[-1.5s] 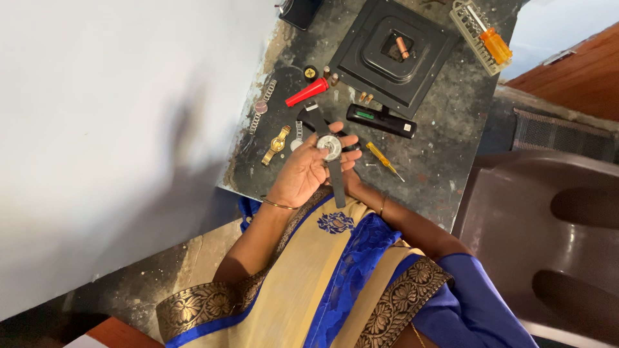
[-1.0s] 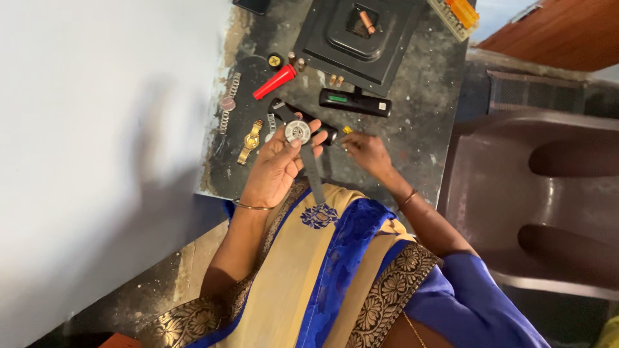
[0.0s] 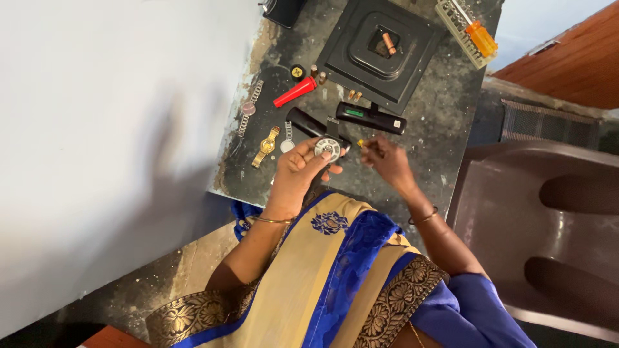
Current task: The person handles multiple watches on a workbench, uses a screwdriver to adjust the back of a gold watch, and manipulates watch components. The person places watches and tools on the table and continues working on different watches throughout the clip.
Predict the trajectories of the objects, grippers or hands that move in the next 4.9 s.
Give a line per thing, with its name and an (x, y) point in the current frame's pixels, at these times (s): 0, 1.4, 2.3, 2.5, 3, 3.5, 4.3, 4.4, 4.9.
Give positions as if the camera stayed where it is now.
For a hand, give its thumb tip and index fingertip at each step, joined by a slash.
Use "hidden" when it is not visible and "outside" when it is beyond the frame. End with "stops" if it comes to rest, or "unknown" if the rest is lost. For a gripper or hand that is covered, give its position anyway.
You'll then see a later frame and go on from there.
black-strap watch with open back: (327, 150) (336, 127) (327, 139) stops
small yellow screwdriver: (366, 147) hidden (375, 174) (367, 174) (362, 174) (357, 170) stops
right hand: (367, 149)/(365, 145) (348, 134)/(347, 133) (347, 146)/(346, 136) (345, 148)/(345, 138) stops

